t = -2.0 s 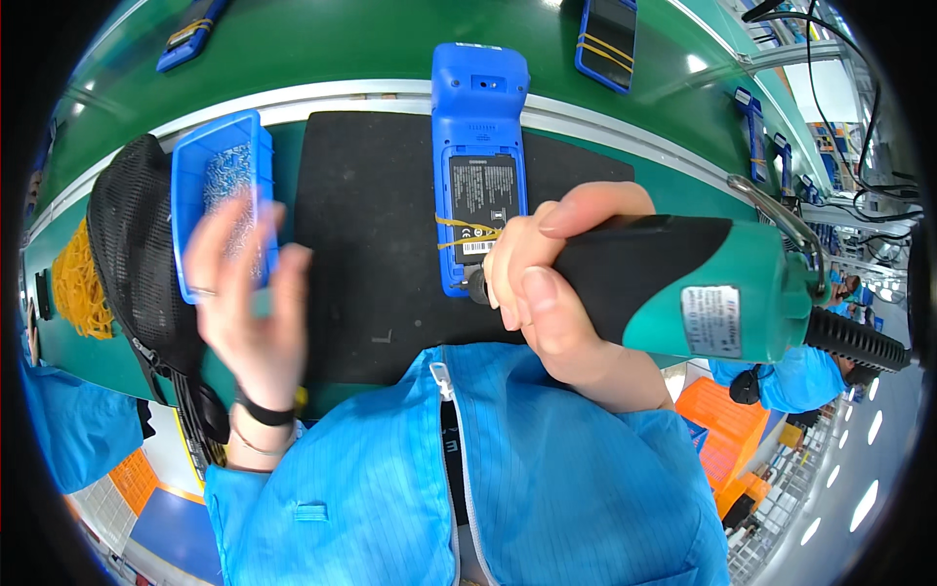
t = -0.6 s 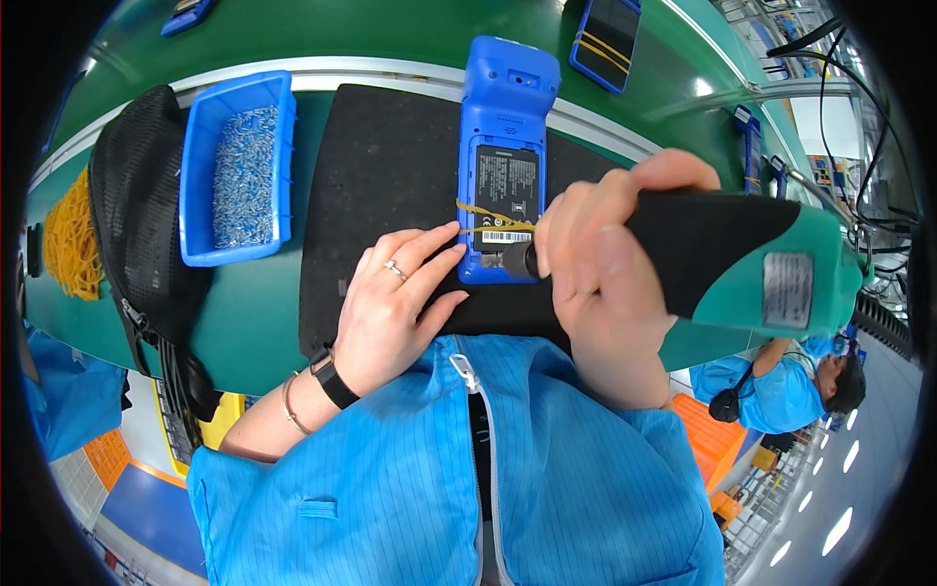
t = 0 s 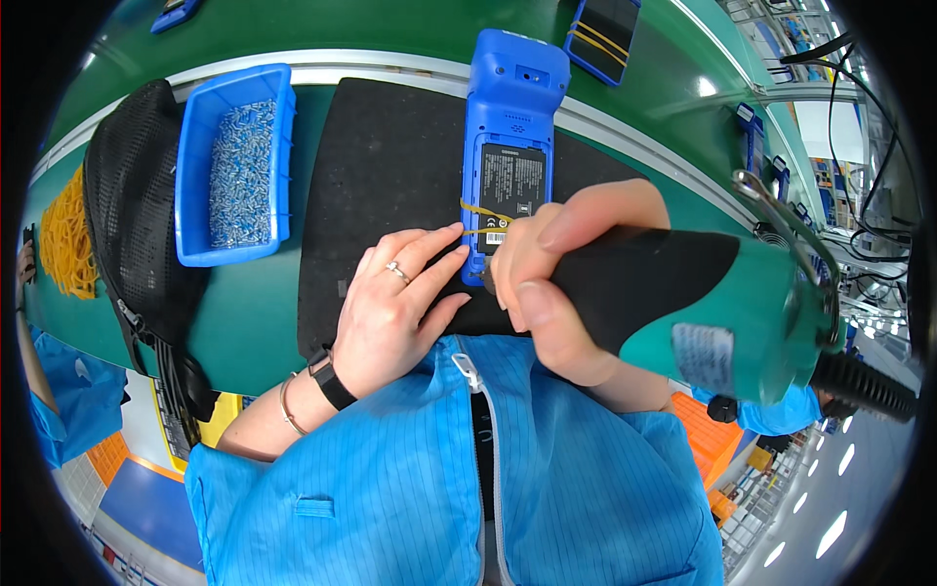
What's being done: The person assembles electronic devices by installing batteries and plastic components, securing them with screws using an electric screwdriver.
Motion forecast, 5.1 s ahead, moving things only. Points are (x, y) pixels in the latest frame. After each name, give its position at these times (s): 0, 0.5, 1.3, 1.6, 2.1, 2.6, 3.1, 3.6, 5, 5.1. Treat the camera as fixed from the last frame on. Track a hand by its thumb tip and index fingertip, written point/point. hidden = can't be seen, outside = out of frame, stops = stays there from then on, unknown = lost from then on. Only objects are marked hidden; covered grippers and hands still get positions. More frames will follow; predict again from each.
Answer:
green and black electric screwdriver: (674, 305) (691, 307) (713, 227) (699, 251) (688, 242) (760, 255) (690, 273) stops
blue payment terminal with rubber band: (512, 158) (512, 158) (512, 158) (512, 158) (512, 158) (512, 158) (512, 158) (518, 149) outside outside
blue payment terminal with rubber band: (602, 34) (602, 34) (602, 34) (602, 34) (602, 34) (602, 34) (602, 34) (602, 34) outside outside
left hand: (448, 300)/(460, 253) (452, 300)/(462, 255) (450, 304)/(462, 258) (453, 301)/(464, 257) (451, 302)/(463, 259) (450, 300)/(465, 256) (440, 283)/(456, 237) (442, 177)/(435, 120) (480, 176)/(488, 142) (484, 179)/(492, 145)
right hand: (510, 285)/(550, 227) (523, 278)/(563, 243) (577, 180)/(621, 109) (549, 193)/(599, 135) (533, 188)/(575, 154) (723, 227)/(750, 163) (638, 247)/(702, 214) (485, 264)/(521, 190) (446, 19)/outside (467, 24)/outside

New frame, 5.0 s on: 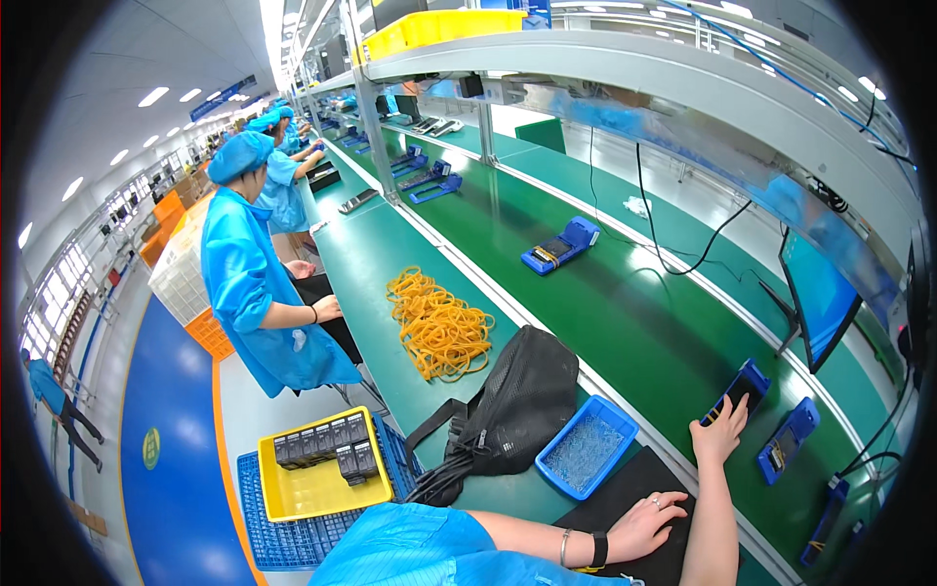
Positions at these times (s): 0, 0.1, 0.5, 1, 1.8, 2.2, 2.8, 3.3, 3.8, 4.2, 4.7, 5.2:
green and black electric screwdriver: outside outside outside outside outside (771, 563) (750, 568) (731, 580) outside outside outside outside
blue payment terminal with rubber band: (736, 396) (740, 400) (698, 518) (681, 535) (676, 531) stops
left hand: (665, 530)/(681, 514) (666, 533)/(682, 517) (669, 528)/(685, 512) (655, 535)/(672, 522) (612, 585)/(651, 565) stops
right hand: (703, 426)/(732, 397) (711, 435)/(738, 404) (722, 565)/(722, 525) unknown

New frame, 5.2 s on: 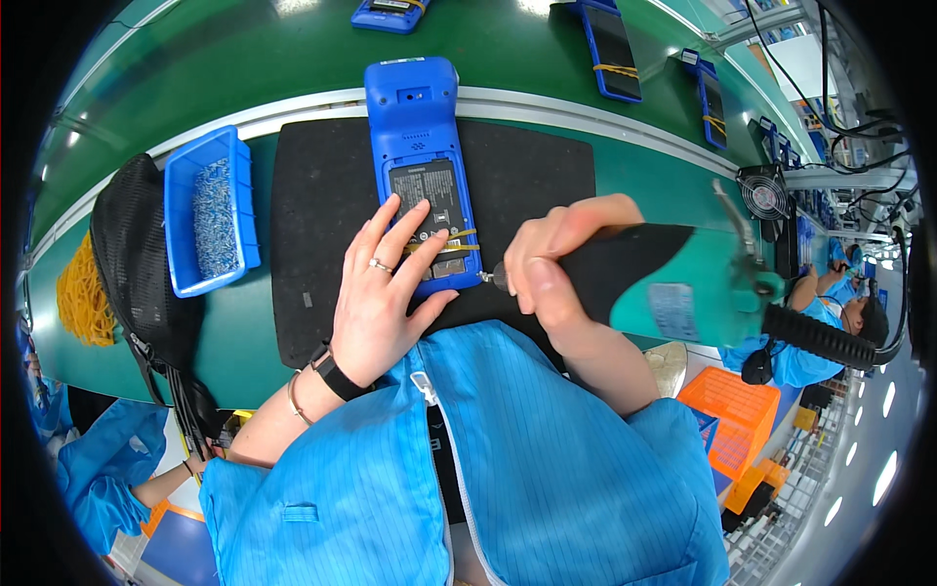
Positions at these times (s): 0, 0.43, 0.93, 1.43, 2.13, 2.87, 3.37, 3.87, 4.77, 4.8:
green and black electric screwdriver: (637, 281) (644, 259) (641, 262) (646, 275) (640, 240) (541, 173) (493, 197) (587, 180) (504, 342) (505, 343)
blue payment terminal with rubber band: (423, 176) (423, 176) (423, 176) (423, 176) (423, 176) (416, 174) (391, 168) (362, 175) stops
right hand: (524, 258)/(554, 233) (533, 247)/(566, 191) (533, 247)/(563, 206) (528, 258)/(565, 228) (489, 246)/(533, 169) (409, 182)/(422, 118) (372, 205)/(386, 154) (432, 192)/(469, 131) (393, 334)/(383, 302) (392, 326)/(385, 295)

